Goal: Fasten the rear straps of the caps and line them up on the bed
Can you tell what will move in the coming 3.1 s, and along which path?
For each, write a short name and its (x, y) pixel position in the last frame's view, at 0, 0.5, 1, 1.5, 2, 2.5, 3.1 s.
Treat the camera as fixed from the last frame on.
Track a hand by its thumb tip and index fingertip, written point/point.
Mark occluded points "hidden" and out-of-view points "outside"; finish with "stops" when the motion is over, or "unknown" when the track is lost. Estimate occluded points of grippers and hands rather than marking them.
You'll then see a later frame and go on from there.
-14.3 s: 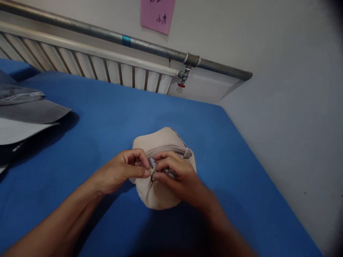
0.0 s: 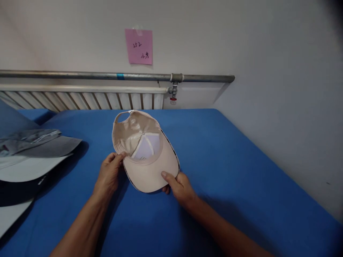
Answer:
beige baseball cap: (146, 151) (147, 151) (147, 150) (147, 151) (146, 151) (140, 154) (140, 155)
left hand: (128, 152)/(121, 160) (126, 150)/(121, 159) (124, 150)/(120, 159) (125, 150)/(120, 159) (125, 151)/(121, 156) (125, 156)/(121, 150) (122, 153)/(120, 151)
right hand: (161, 171)/(162, 182) (161, 171)/(162, 183) (162, 171)/(162, 184) (162, 171)/(162, 184) (161, 170)/(161, 183) (159, 173)/(161, 190) (159, 174)/(161, 190)

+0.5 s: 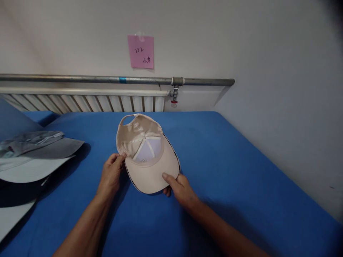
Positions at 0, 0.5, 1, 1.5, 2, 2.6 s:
beige baseball cap: (148, 153) (148, 152) (148, 153) (148, 153) (141, 156) (142, 157)
left hand: (127, 152)/(123, 161) (126, 152)/(122, 160) (126, 152)/(122, 161) (126, 153)/(123, 158) (126, 158)/(123, 152) (123, 155)/(122, 153)
right hand: (162, 173)/(163, 185) (163, 173)/(163, 186) (163, 173)/(163, 186) (162, 172)/(162, 185) (160, 175)/(162, 192) (160, 176)/(162, 192)

